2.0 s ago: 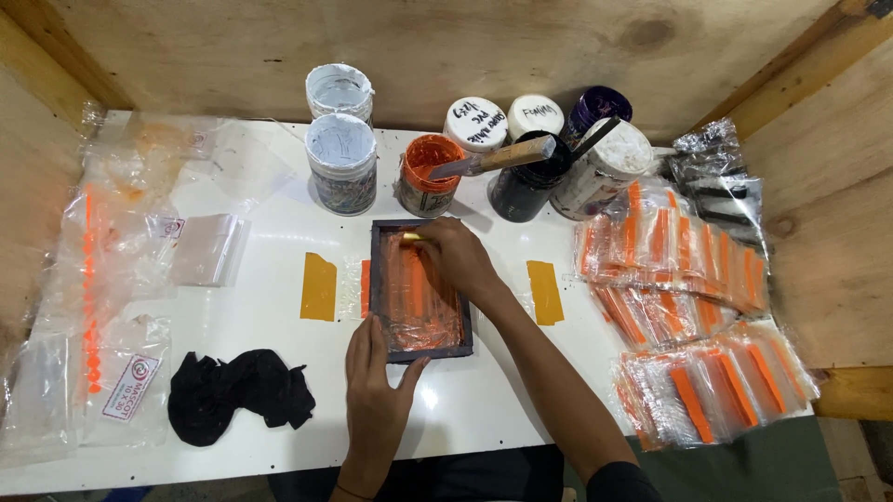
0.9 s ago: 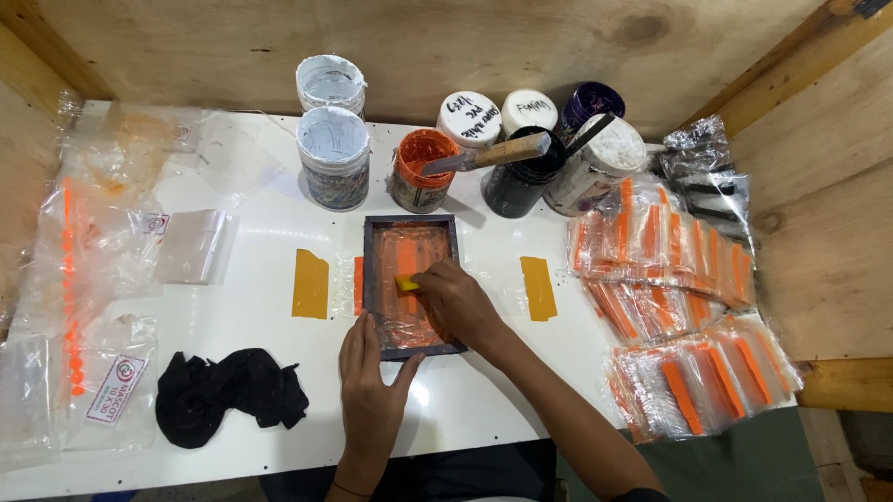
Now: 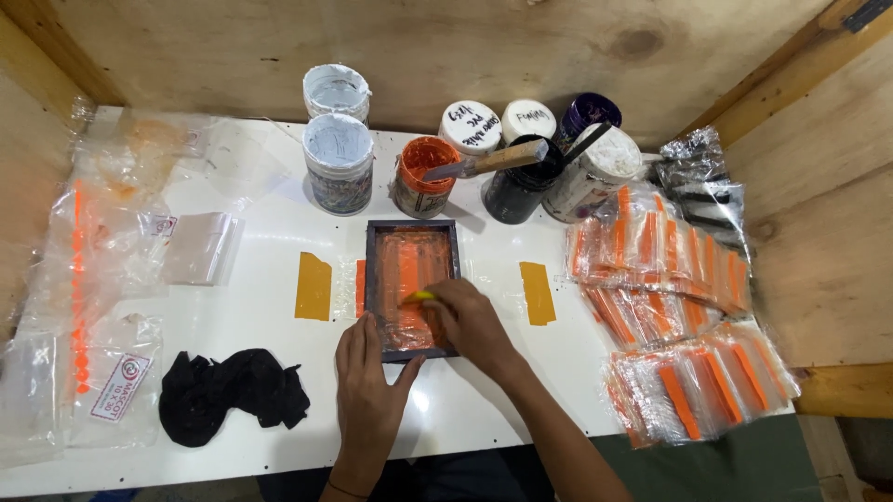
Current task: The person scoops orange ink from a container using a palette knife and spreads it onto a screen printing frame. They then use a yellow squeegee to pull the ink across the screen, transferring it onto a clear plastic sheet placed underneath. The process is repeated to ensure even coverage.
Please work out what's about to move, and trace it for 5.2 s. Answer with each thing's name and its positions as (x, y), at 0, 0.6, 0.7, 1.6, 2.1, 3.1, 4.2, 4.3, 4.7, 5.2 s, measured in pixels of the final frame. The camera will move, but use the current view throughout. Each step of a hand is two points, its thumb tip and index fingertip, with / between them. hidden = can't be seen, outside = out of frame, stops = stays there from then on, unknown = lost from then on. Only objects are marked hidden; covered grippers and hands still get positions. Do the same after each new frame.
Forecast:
small yellow squeegee: (419, 297) (409, 235) (412, 232) (429, 214) stops
left hand: (420, 358)/(371, 316) (420, 358)/(372, 317) (420, 357)/(372, 317) (349, 273)/(345, 248) (346, 276)/(346, 247) stops
right hand: (428, 303)/(419, 294) (420, 234)/(416, 218) (429, 234)/(424, 212) (448, 270)/(455, 245) stops

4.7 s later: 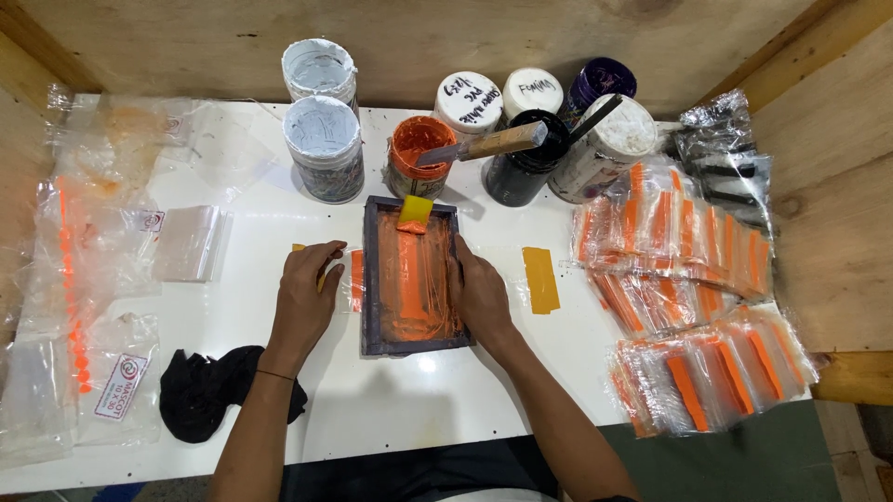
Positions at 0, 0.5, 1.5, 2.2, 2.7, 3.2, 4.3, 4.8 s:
dark screen printing frame: (414, 275) (415, 275) (427, 270) (464, 275) stops
right hand: (450, 261)/(456, 239) (450, 261)/(456, 238) (459, 254)/(465, 229) (500, 256)/(502, 230) stops

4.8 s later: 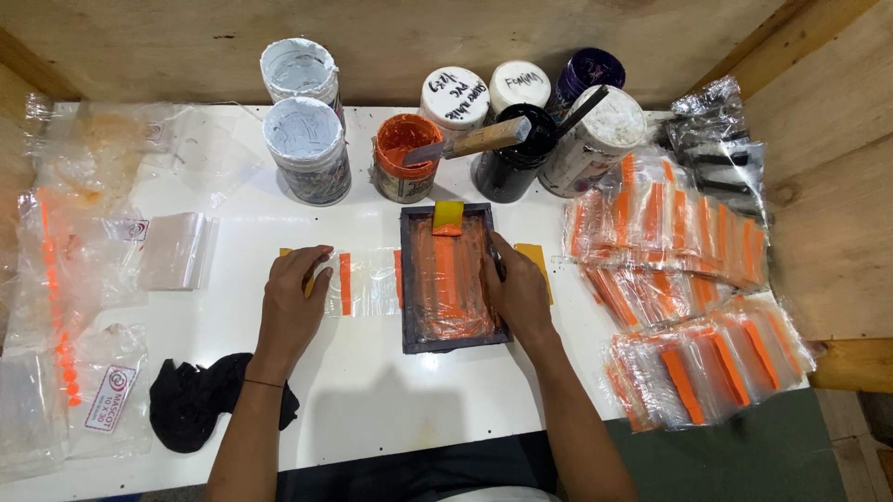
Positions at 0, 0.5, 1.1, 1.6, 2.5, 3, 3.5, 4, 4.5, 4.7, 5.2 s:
small yellow squeegee: (448, 218) (448, 218) (443, 217) (444, 233) (448, 284) (452, 309) (456, 314) (446, 225) (445, 215) stops
left hand: (327, 272)/(328, 250) (325, 269)/(326, 249) (447, 349)/(450, 339) (448, 353)/(455, 348) (447, 353)/(449, 353) (449, 352)/(452, 350) (447, 351)/(451, 352) (446, 350)/(451, 352) (448, 350)/(451, 350) (441, 338)/(443, 332) (327, 263)/(327, 256)
right hand: (487, 257)/(492, 233) (492, 245)/(497, 226) (451, 216)/(449, 201) (450, 237)/(447, 234) (459, 298)/(452, 286) (467, 327)/(457, 312) (472, 323)/(462, 314) (461, 227)/(448, 221) (472, 227)/(469, 201) (479, 247)/(486, 213) (482, 248)/(491, 223)

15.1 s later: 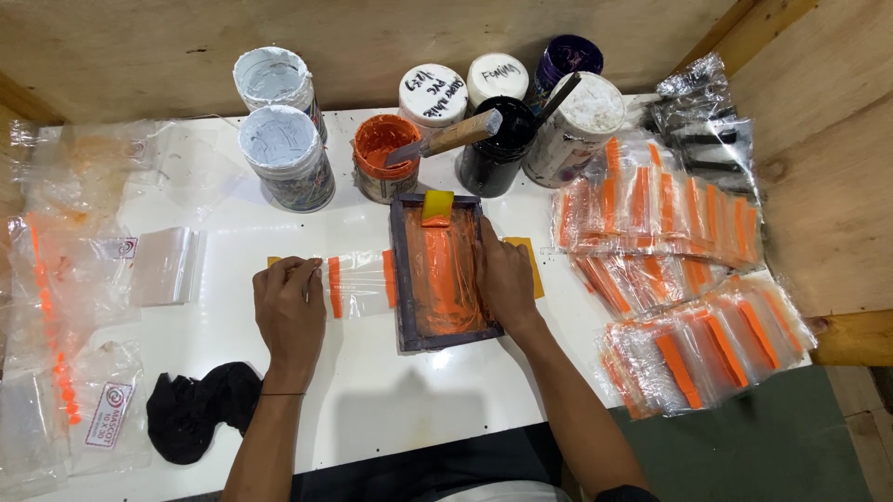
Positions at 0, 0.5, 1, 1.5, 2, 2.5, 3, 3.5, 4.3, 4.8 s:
dark screen printing frame: (444, 271) (444, 271) (444, 271) (445, 271) (445, 271) (458, 266) (479, 270) (431, 397) (493, 272) (489, 268)
left hand: (317, 272)/(315, 264) (316, 274)/(315, 266) (315, 274)/(315, 266) (315, 274)/(315, 266) (315, 273)/(315, 265) (315, 273)/(315, 265) (313, 274)/(313, 269) (311, 274)/(313, 265) (344, 276)/(343, 267) (341, 273)/(340, 265)
right hand: (477, 246)/(481, 221) (477, 245)/(480, 221) (477, 245)/(481, 220) (477, 245)/(480, 220) (477, 245)/(481, 221) (487, 240)/(490, 212) (512, 248)/(515, 223) (472, 359)/(476, 319) (523, 242)/(523, 218) (521, 240)/(523, 220)

